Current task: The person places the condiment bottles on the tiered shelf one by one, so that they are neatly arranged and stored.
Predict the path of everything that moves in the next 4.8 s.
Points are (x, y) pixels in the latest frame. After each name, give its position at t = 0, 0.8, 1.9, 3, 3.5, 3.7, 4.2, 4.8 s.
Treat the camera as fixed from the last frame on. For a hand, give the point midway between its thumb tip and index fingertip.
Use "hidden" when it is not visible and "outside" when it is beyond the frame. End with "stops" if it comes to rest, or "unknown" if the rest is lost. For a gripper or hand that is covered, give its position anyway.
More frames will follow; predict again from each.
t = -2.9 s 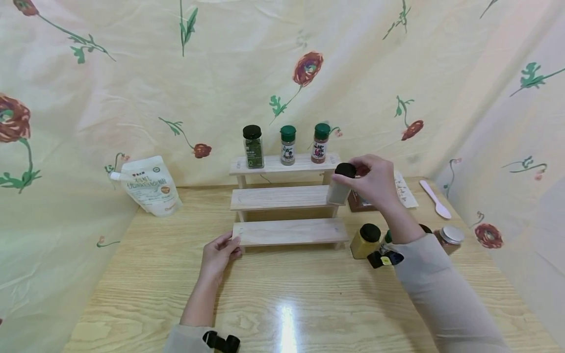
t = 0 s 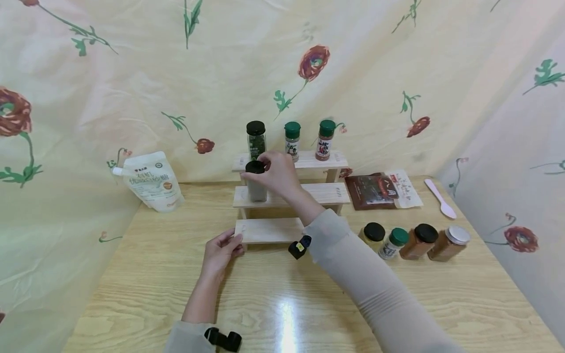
right hand: (258, 168) (274, 173) (329, 182) (368, 208) (376, 219) (377, 225) (379, 235) (380, 224)

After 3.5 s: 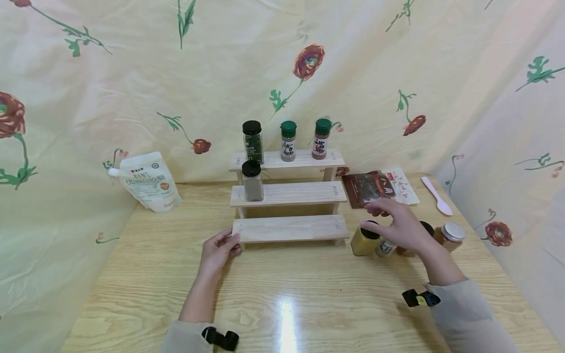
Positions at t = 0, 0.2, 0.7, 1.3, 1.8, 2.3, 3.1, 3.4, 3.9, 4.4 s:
black-capped jar of yellow powder: (364, 240) (364, 240) (365, 238) (366, 233) (368, 212) (355, 199) (330, 187) (320, 184) (303, 181) (293, 179)
right hand: (372, 217) (373, 223) (375, 233) (377, 222) (381, 202) (365, 189) (338, 177) (326, 175) (309, 169) (296, 168)

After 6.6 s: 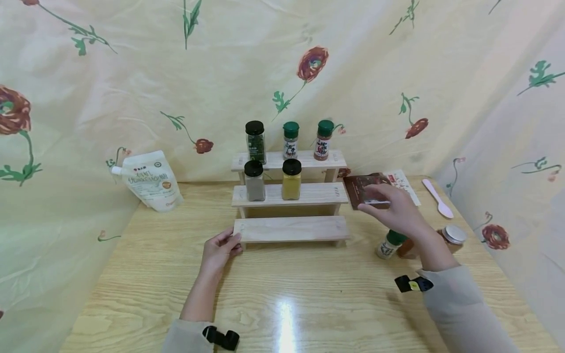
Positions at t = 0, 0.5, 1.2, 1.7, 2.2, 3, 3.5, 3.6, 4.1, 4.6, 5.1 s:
green-capped shaker with blue and white label: (390, 244) (390, 244) (392, 244) (389, 239) (386, 217) (366, 193) (349, 186) (346, 185) (330, 180) stops
right hand: (371, 199) (388, 220) (402, 239) (403, 231) (400, 209) (380, 185) (361, 175) (357, 175) (340, 169) (339, 170) (355, 179)

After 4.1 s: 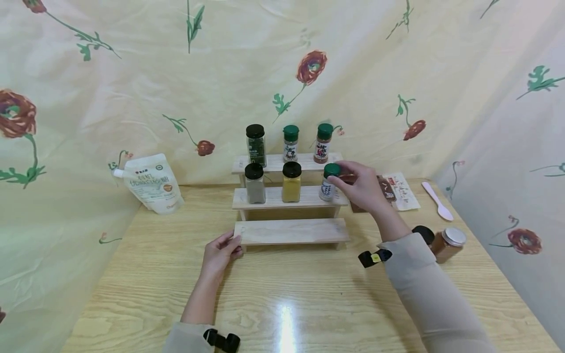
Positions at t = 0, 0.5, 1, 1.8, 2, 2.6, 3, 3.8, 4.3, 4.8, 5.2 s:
black-capped jar of orange-red spice: (421, 237) (421, 237) (421, 237) (421, 237) (421, 237) (421, 237) (421, 237) (416, 244) (402, 234) (383, 224) (365, 222)
right hand: (339, 171) (339, 172) (354, 182) (384, 196) (390, 199) (414, 212) (423, 224) (423, 236) (412, 225) (394, 214) (375, 212)

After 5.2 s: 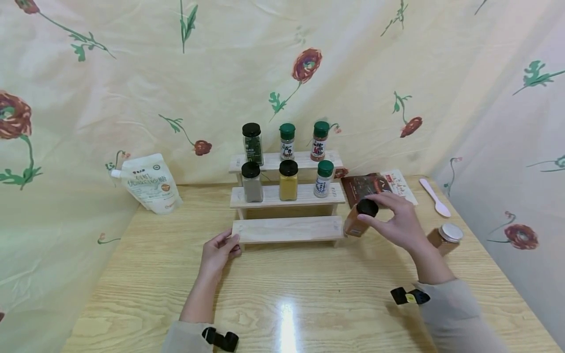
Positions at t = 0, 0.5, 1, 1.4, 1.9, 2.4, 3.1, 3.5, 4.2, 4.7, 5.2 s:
black-capped jar of orange-red spice: (360, 219) (337, 218) (315, 220) (298, 218) (276, 217) stops
right hand: (372, 209) (346, 209) (323, 211) (302, 211) (280, 209) (282, 211) (334, 213) (368, 210) (424, 210) (448, 222) (452, 231)

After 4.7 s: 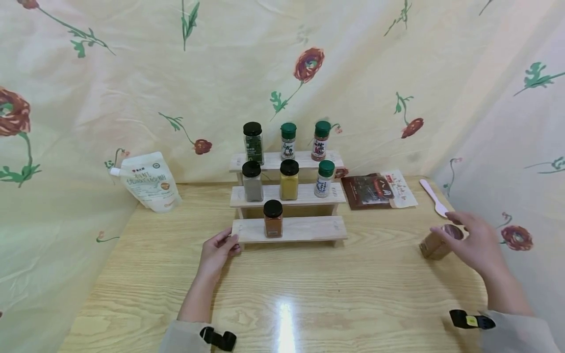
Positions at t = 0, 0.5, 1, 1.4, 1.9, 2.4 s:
silver-capped jar of brown spice: (440, 243) (439, 242) (418, 235) (392, 228) (363, 222) (336, 219)
right hand: (448, 222) (452, 231) (431, 226) (403, 219) (372, 213) (343, 208)

